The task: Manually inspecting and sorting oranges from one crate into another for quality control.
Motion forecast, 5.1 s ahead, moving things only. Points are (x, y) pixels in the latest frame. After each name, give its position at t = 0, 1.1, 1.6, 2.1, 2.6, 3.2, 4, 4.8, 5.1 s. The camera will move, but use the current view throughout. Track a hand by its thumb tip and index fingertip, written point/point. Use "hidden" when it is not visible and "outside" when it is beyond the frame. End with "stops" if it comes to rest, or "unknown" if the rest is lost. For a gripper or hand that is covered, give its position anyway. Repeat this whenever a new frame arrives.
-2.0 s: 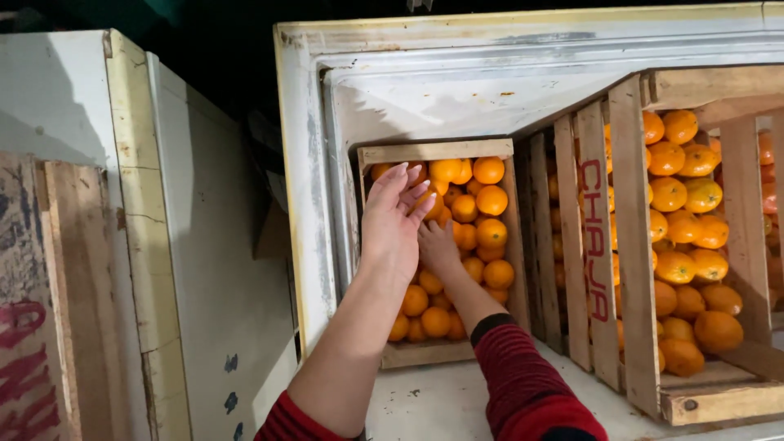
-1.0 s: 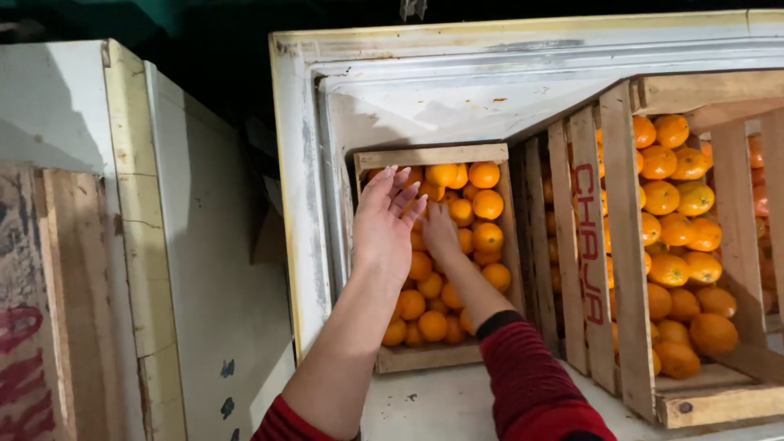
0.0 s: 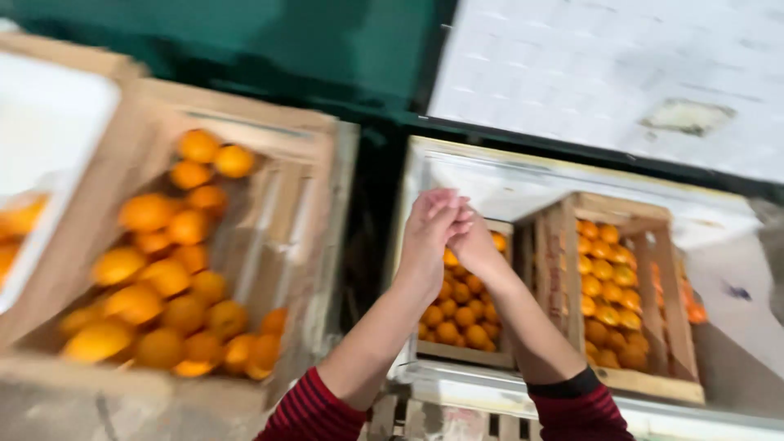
orange: hidden (165, 287) (37, 315) (44, 332) (53, 351) (39, 347) (28, 346) (327, 283) (486, 287)
orange: (147, 212) (147, 212) (147, 212) (132, 230) (61, 277) (22, 283) outside (290, 233) (475, 246)
orange: hidden hidden hidden hidden (48, 233) (164, 196) (36, 273) (352, 234) (523, 269)
orange: hidden hidden hidden hidden (89, 251) (89, 251) hidden (387, 171) (548, 230)
left hand: (445, 198)/(447, 194) (30, 301)/(33, 288) outside/(36, 273) outside/(25, 298) outside/(83, 265) outside/(42, 260) outside (237, 239)/(323, 208) (446, 234)/(494, 241)
right hand: (444, 230)/(432, 217) (160, 299)/(166, 269) (113, 221)/(116, 208) (117, 228)/(116, 218) (65, 176)/(79, 168) (176, 171)/(176, 180) (202, 234)/(203, 210) (404, 183)/(361, 173) (560, 230)/(525, 232)

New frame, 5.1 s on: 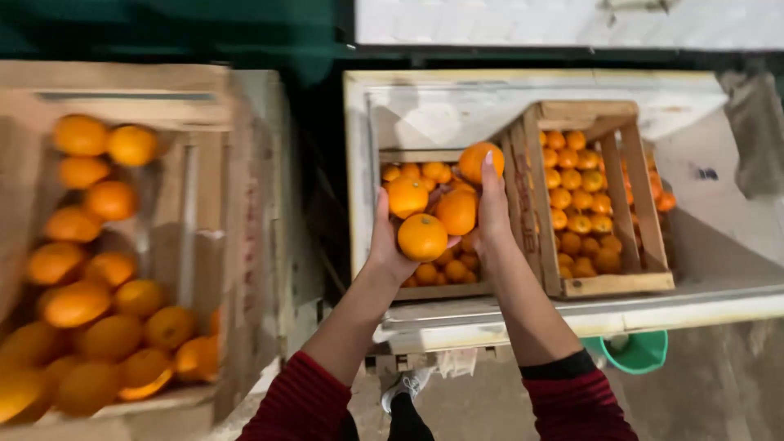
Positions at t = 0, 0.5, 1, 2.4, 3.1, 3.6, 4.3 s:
orange: (423, 238) (447, 250) (439, 234) hidden hidden hidden hidden
orange: (405, 196) (444, 220) (431, 210) hidden hidden hidden hidden
orange: (456, 212) (469, 238) hidden hidden hidden hidden hidden
left hand: (371, 191)/(426, 187) (432, 215)/(450, 226) (423, 208)/(433, 216) (439, 233)/(440, 234) (99, 303)/(94, 290) outside outside
right hand: (490, 162)/(460, 169) (482, 213)/(471, 216) (489, 213)/(479, 213) (490, 219)/(484, 221) (127, 187)/(130, 163) (45, 262)/(26, 254) outside

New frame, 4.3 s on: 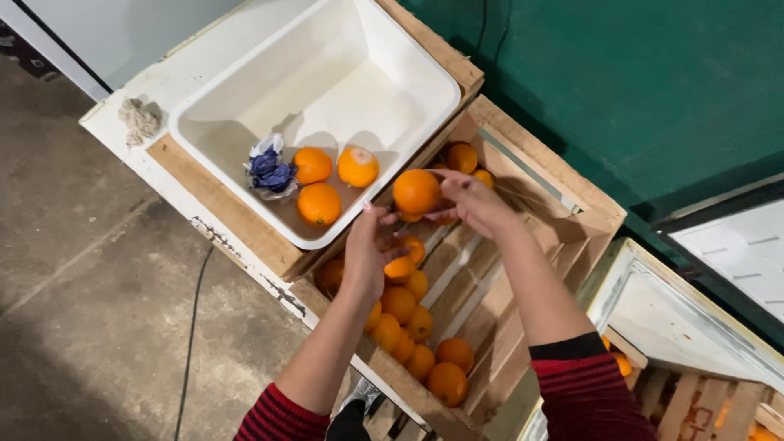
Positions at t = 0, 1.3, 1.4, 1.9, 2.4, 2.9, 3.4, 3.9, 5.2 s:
orange: (416, 191) (394, 264) (392, 264) (389, 261) (395, 261) (386, 255) (426, 268) outside (606, 421)
orange: hidden (403, 216) (400, 215) (393, 211) (393, 212) (374, 206) (409, 215) (681, 367) (605, 393)
orange: hidden (449, 215) (445, 207) (477, 177) (483, 185) (424, 223) (470, 236) outside (668, 438)
orange: hidden (443, 246) (443, 246) (443, 246) (443, 246) (476, 219) (507, 195) outside hidden
left hand: (372, 206)/(389, 211) (381, 207)/(420, 216) (376, 207)/(410, 210) (357, 199)/(415, 201) (353, 202)/(418, 201) (336, 200)/(401, 196) (368, 205)/(439, 203) (648, 344)/(695, 360) (602, 376)/(606, 395)
right hand: (434, 181)/(429, 173) (438, 201)/(451, 190) (434, 216)/(452, 196) (499, 170)/(464, 168) (512, 149)/(485, 158) (432, 252)/(430, 232) (533, 194)/(502, 178) outside/(750, 342) (653, 429)/(626, 417)

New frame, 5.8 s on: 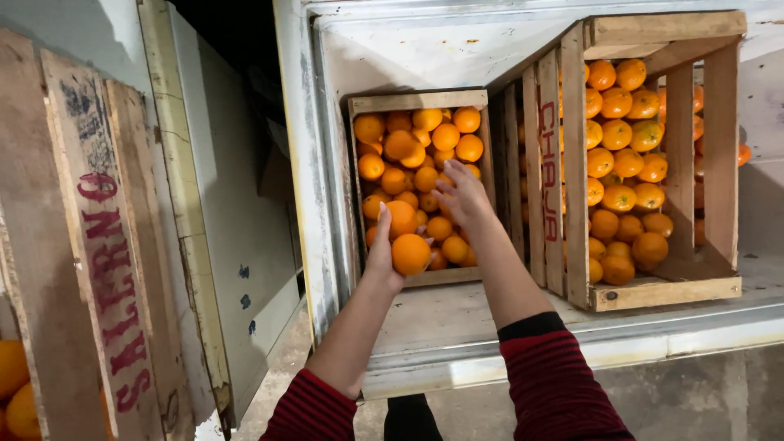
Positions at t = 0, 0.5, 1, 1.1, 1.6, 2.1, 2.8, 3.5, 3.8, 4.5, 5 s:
orange: (410, 254) (423, 271) (422, 250) (420, 246) (452, 227) (484, 240) hidden hidden hidden hidden hidden
orange: (399, 219) (439, 209) hidden hidden hidden hidden hidden hidden hidden hidden hidden
left hand: (379, 208)/(411, 215) (413, 218)/(442, 240) (411, 221)/(430, 231) (406, 220)/(423, 227) (413, 218)/(431, 210) (409, 219)/(424, 215) (155, 397)/(225, 374) outside outside unknown
right hand: (449, 163)/(447, 159) (457, 182)/(430, 192) (475, 191)/(469, 193) (471, 194)/(462, 194) (450, 217)/(444, 209) (488, 250)/(497, 223) (194, 261)/(193, 225) outside outside outside outside

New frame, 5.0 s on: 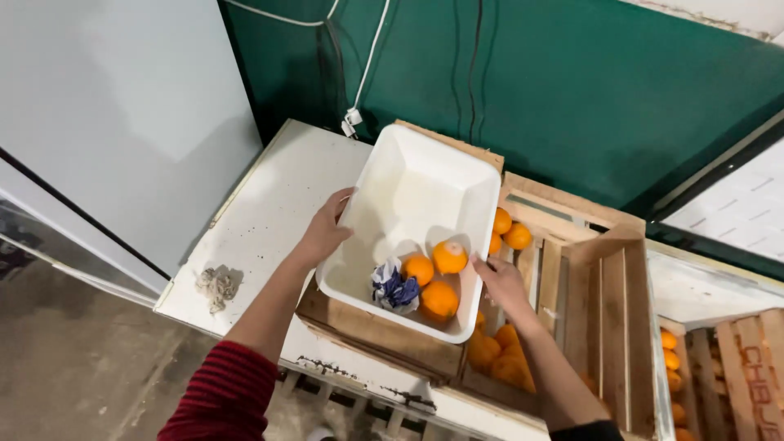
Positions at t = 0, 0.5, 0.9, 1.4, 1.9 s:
white plastic tub: (413, 230) (307, 168) (253, 201) (262, 210) (273, 185)
left hand: (354, 237)/(352, 192) (214, 164)/(214, 120) (180, 200)/(179, 168) (223, 205)/(212, 175) (449, 241)/(456, 204)
right hand: (475, 262)/(477, 279) (360, 189)/(369, 204) (297, 219)/(316, 232) (310, 203)/(324, 194) (552, 371)/(558, 369)

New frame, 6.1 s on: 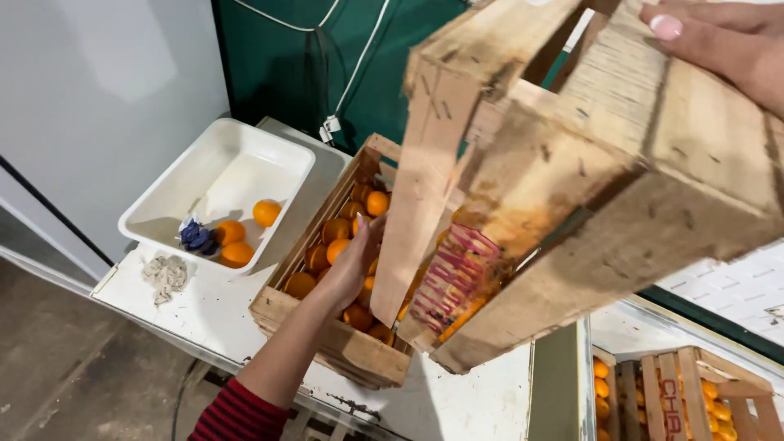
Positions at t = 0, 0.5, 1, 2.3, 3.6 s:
wooden crate marked SALERNO: (564, 184) (424, 176) (367, 180) (313, 173) (615, 309)
left hand: (361, 217)/(394, 210) (342, 238)/(357, 236) (283, 243)/(307, 228) (264, 251)/(302, 243) (476, 321)/(507, 325)

